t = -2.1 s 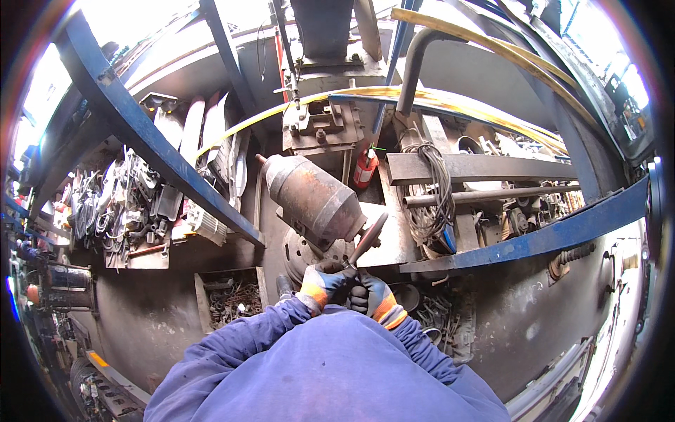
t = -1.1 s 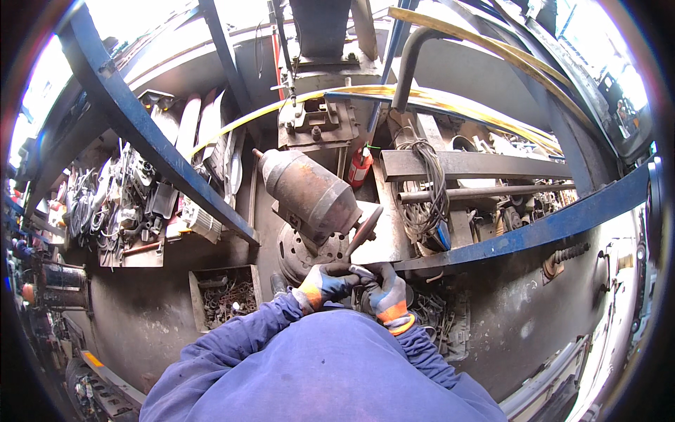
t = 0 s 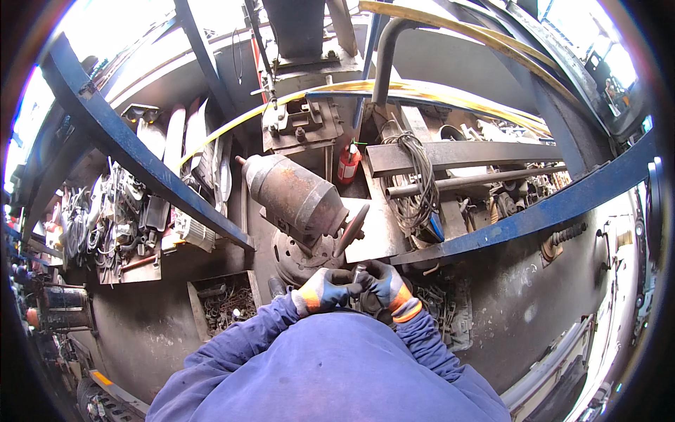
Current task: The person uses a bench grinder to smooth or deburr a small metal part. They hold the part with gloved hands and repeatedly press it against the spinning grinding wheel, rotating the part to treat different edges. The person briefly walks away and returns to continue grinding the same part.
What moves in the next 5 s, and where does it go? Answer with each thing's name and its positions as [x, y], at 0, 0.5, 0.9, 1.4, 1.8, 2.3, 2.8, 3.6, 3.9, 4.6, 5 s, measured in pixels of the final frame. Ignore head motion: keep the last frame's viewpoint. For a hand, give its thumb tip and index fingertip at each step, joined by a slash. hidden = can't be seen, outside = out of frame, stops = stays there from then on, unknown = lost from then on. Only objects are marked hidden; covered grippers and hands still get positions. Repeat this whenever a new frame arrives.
small cylindrical metal part: [360, 275] [346, 277] [345, 271] stops
left hand: [360, 287]/[361, 285] [349, 272]/[351, 279] [345, 264]/[348, 269] [349, 262]/[349, 268] [347, 269]/[348, 273] [345, 268]/[345, 271] [344, 266]/[345, 266] stops
right hand: [359, 274]/[355, 271] [352, 271]/[343, 285] [353, 259]/[350, 277] [354, 260]/[354, 281] [354, 263]/[344, 267] [349, 268]/[343, 267] [352, 260]/[344, 273] [348, 265]/[344, 272] [345, 262]/[342, 267] [351, 262]/[346, 266] [351, 262]/[344, 264]

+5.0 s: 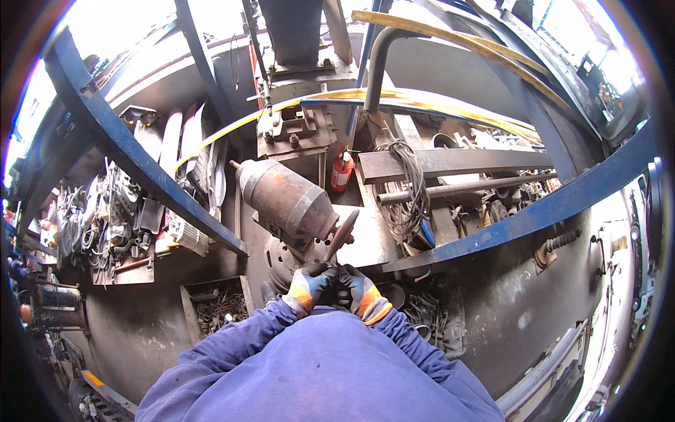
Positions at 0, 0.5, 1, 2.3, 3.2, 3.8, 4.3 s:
left hand: [335, 271]/[336, 269] [332, 280]/[333, 270] [337, 273]/[336, 270] [333, 270]/[336, 269] [339, 278]/[341, 276] [333, 272]/[339, 277] [320, 269]/[328, 271]
right hand: [342, 266]/[335, 268] [335, 275]/[329, 272] [339, 274]/[327, 273] [334, 272]/[340, 267] [340, 275]/[346, 272] [339, 279]/[347, 270] [332, 276]/[342, 270]

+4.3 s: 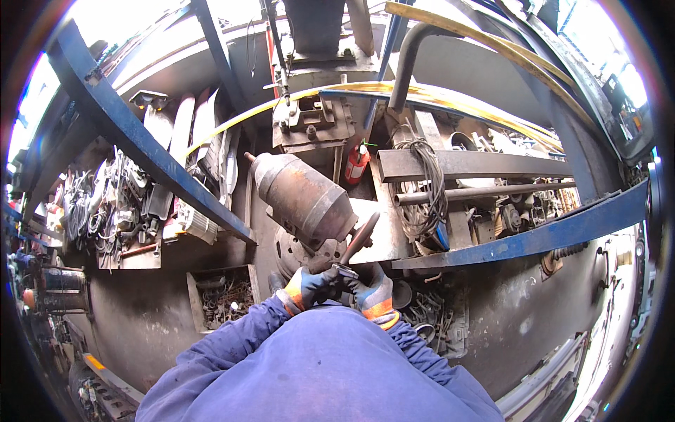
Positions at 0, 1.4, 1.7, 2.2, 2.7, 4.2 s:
small cylindrical metal part: [346, 272] [340, 287] [339, 268] [332, 266] [336, 268] [338, 268]
left hand: [335, 270]/[342, 272] [333, 267]/[341, 273] [331, 255]/[346, 266] [328, 260]/[341, 268] [342, 278]/[346, 265] [343, 270]/[343, 262]
right hand: [346, 277]/[356, 271] [343, 288]/[348, 277] [335, 277]/[340, 264] stops

